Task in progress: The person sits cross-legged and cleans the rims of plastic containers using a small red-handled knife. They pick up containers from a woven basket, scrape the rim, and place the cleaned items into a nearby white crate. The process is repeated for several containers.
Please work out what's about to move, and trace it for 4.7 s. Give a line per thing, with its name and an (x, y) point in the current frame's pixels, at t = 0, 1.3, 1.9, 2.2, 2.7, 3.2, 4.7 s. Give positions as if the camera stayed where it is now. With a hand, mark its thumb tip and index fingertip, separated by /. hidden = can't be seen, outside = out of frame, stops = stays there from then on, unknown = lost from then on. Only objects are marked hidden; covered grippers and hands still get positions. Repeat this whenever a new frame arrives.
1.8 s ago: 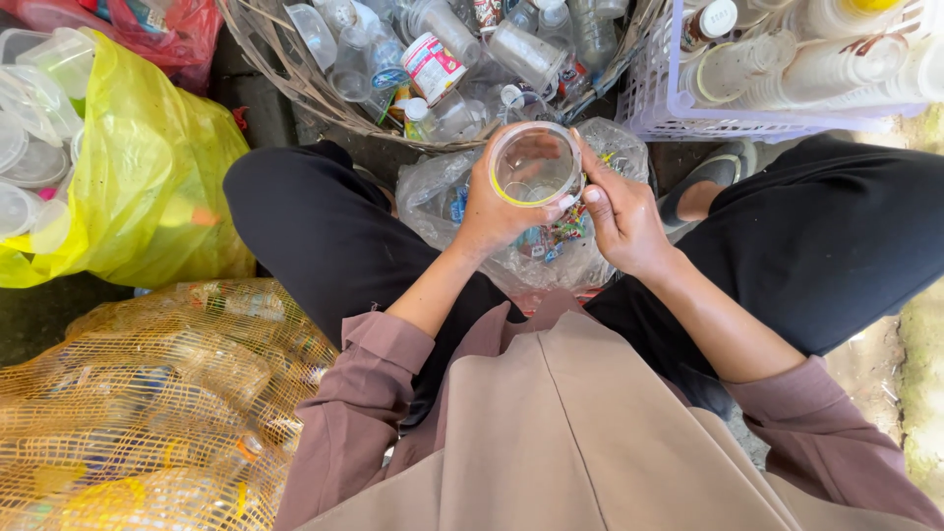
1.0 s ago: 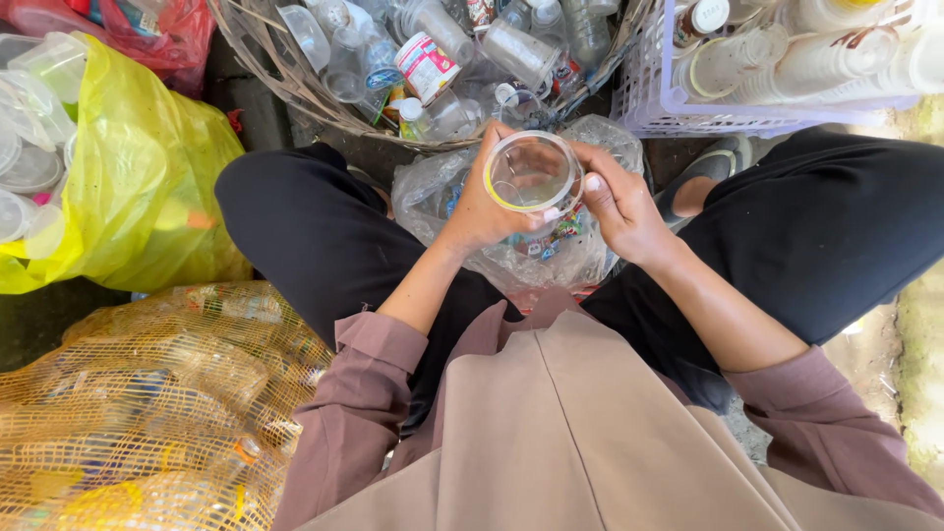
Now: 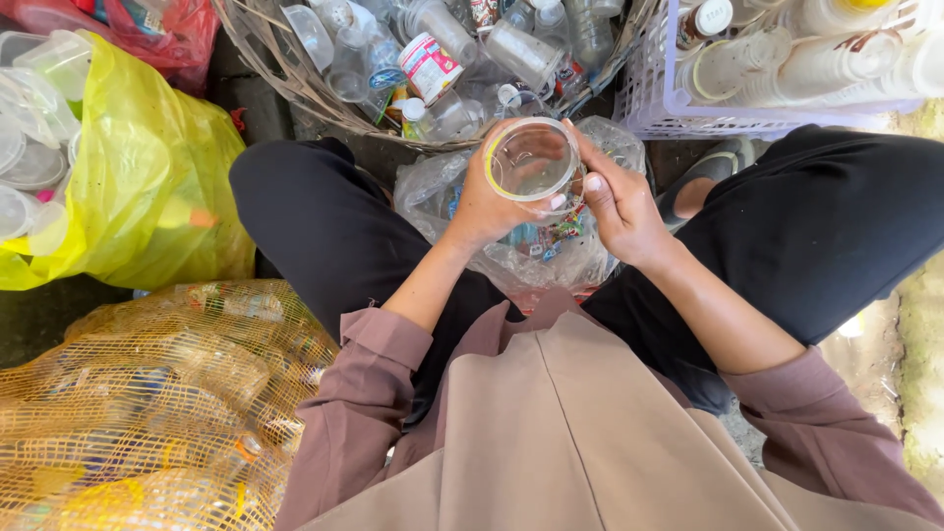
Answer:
small red-handled knife: (583, 174) (598, 197) (680, 208) (690, 202) (685, 211) (586, 213) hidden
clear plastic cup with yellow rim: (533, 164) (550, 187) (521, 175) (522, 169) (536, 186) (515, 212) (781, 57)
left hand: (562, 206)/(538, 128) (557, 240)/(547, 151) (513, 197)/(528, 135) (507, 188)/(526, 136) (539, 219)/(533, 159) (508, 175)/(487, 186) (480, 170)/(472, 159)
right hand: (593, 169)/(564, 119) (605, 157)/(574, 151) (585, 188)/(567, 141) (572, 196)/(555, 143) (587, 172)/(567, 139) (554, 231)/(557, 187) (784, 73)/(842, 44)

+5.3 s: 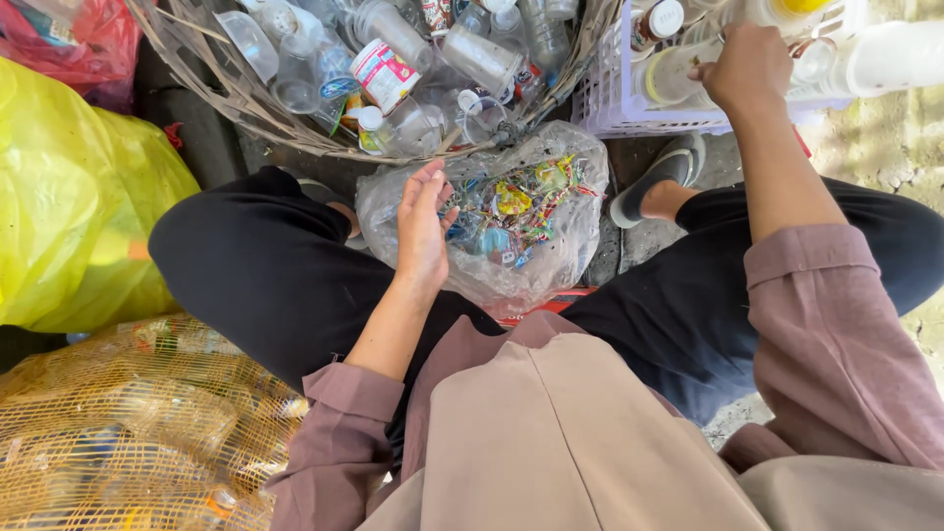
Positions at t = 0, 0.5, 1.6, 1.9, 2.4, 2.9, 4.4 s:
small red-handled knife: (799, 143) (786, 151) (691, 93) (682, 77) (584, 116) (569, 126) (678, 134)
clear plastic cup with yellow rim: (687, 74) (671, 89) (692, 79) stops
clear plastic cup with yellow rim: (481, 60) (481, 60) (481, 60) (492, 59) (488, 116) (488, 146) (473, 184)
left hand: (437, 178)/(444, 164) (406, 143)/(412, 130) (437, 90)/(466, 54) (470, 102)/(469, 52) (474, 153)/(473, 76) (461, 161)/(467, 98) (475, 132)/(481, 81)
right hand: (696, 73)/(729, 50) (688, 95)/(717, 82) (649, 98)/(654, 62) (639, 81)/(648, 45) (542, 167)/(518, 56) (541, 180)/(522, 83) (769, 21)/(687, 42)

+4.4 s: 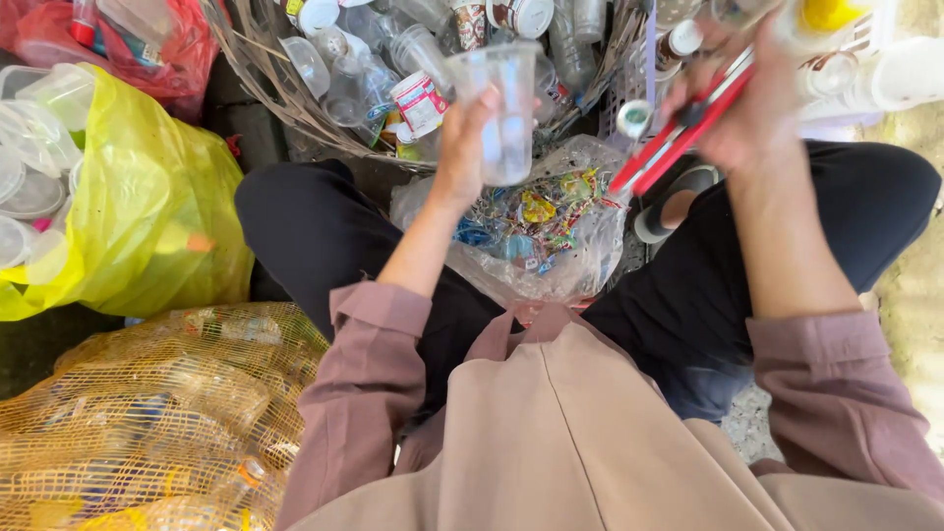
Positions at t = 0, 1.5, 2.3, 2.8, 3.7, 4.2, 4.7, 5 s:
small red-handled knife: (687, 124) (575, 177) (575, 178) (580, 175) (587, 172) (568, 169) (566, 165) (573, 162)
clear plastic cup with yellow rim: (497, 114) (529, 149) (526, 149) (534, 155) (541, 154) (524, 144) (520, 145) (531, 154)
left hand: (502, 108)/(509, 72) (565, 190)/(526, 117) (561, 191)/(527, 117) (561, 199)/(537, 122) (552, 188)/(518, 122) (557, 176)/(514, 112) (559, 174)/(509, 110) (563, 192)/(519, 119)
right hand: (769, 21)/(695, 40) (579, 184)/(568, 120) (583, 181)/(568, 127) (590, 178)/(572, 124) (593, 169)/(575, 119) (576, 185)/(562, 130) (573, 178)/(556, 132) (581, 167)/(562, 114)

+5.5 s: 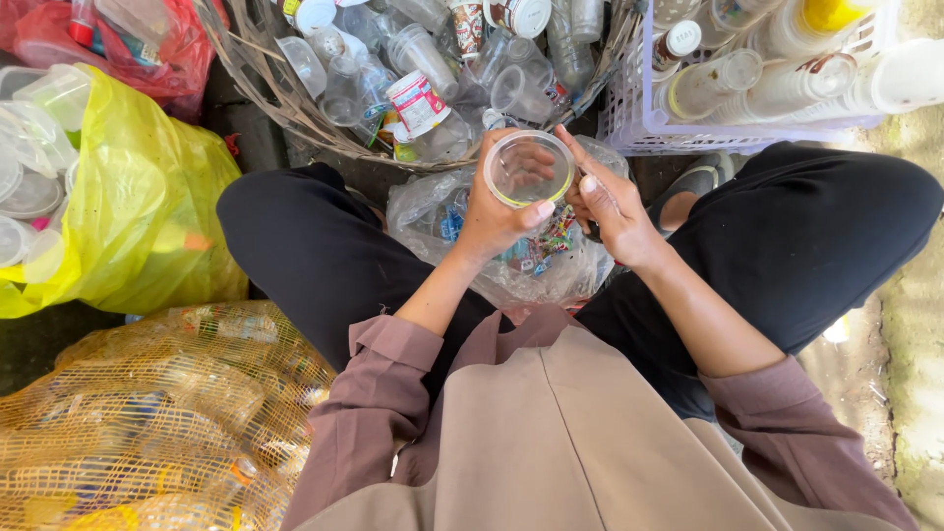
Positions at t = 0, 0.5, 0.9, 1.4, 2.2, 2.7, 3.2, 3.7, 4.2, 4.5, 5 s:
small red-handled knife: (578, 177) (567, 182) (564, 180) (574, 175) (573, 178) (583, 181) (571, 175) (567, 170) (578, 179) (609, 243) (613, 244)
left hand: (556, 207)/(529, 133) (556, 195)/(513, 128) (558, 193)/(517, 130) (551, 203)/(533, 134) (565, 208)/(525, 140) (557, 213)/(525, 142) (564, 195)/(523, 133) (561, 194)/(527, 133) (550, 193)/(519, 149) (546, 192)/(526, 154) (545, 179)/(521, 135)
right hand: (587, 177)/(560, 133) (575, 188)/(560, 127) (567, 179)/(552, 118) (586, 176)/(560, 142) (576, 180)/(553, 151) (592, 172)/(561, 139) (579, 178)/(559, 131) (571, 171)/(550, 155) (583, 169)/(556, 139) (585, 166)/(552, 137) (589, 160)/(564, 127)

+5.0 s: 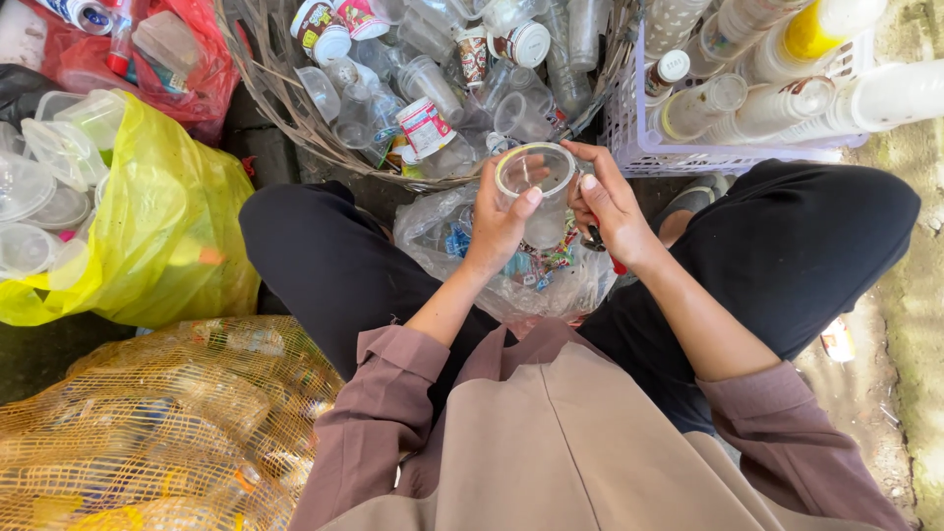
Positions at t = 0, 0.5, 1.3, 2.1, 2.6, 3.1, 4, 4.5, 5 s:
small red-handled knife: (612, 257) (570, 189) (561, 190) (568, 194) (569, 186) (557, 189) (570, 180) (568, 193) (579, 201)
clear plastic cup with yellow rim: (538, 189) (528, 186) (521, 173) (525, 181) (529, 183) (521, 177) (529, 184) (526, 182) (479, 180)
left hand: (545, 194)/(523, 153) (563, 210)/(527, 153) (555, 205)/(515, 140) (552, 206)/(523, 144) (544, 204)/(511, 143) (555, 193)/(509, 137) (560, 216)/(524, 142) (563, 214)/(527, 143) (513, 216)/(475, 151)
right hand: (587, 176)/(564, 145) (578, 186)/(550, 155) (571, 194)/(554, 148) (574, 188)/(555, 141) (576, 183)/(560, 144) (559, 191)/(552, 136) (577, 180)/(557, 149) (577, 189)/(555, 146) (550, 198)/(547, 179)

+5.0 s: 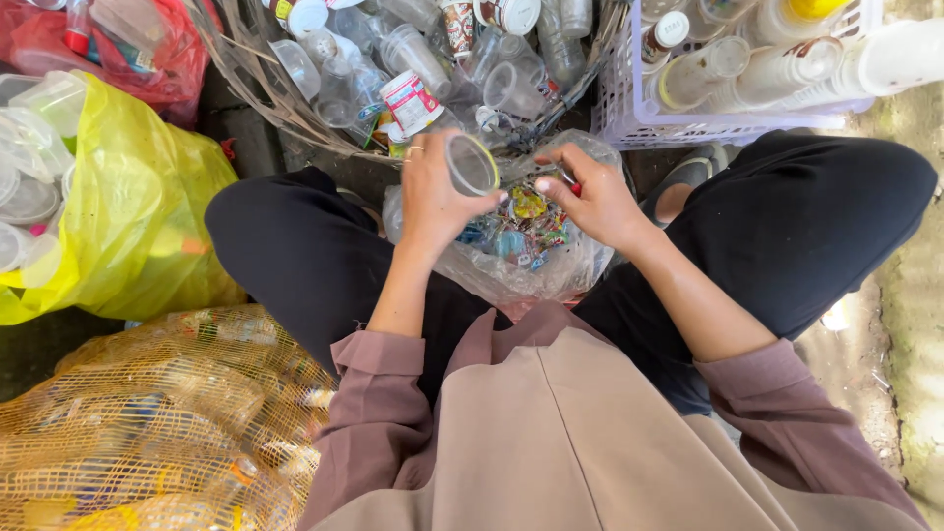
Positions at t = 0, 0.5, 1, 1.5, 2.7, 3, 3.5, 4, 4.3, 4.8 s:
small red-handled knife: (572, 184) (578, 201) (613, 194) (639, 219) hidden hidden (757, 98) (688, 76) (600, 75) (583, 140)
clear plastic cup with yellow rim: (468, 165) (481, 151) (544, 146) (577, 166) (706, 92) (695, 105) (684, 87) stops
clear plastic cup with white rim: (513, 90) (513, 90) (513, 90) (513, 90) (513, 90) (513, 90) (513, 90) (523, 83) (527, 40) (503, 125)
left hand: (504, 202)/(462, 135) (461, 129)/(440, 119) (541, 153)/(497, 116) (598, 210)/(573, 113) (422, 122)/(409, 108) (366, 95)/(366, 83) (494, 61)/(491, 63) (498, 89)/(497, 89) (484, 63)/(478, 63) (449, 104)/(458, 119)
right hand: (542, 183)/(539, 163) (526, 207)/(543, 139) (571, 196)/(582, 143) (615, 177)/(603, 155) (717, 95)/(764, 71) (704, 108)/(751, 100) (716, 77)/(722, 59) (647, 69)/(656, 54) (560, 105)/(572, 15) (529, 156)/(535, 93)

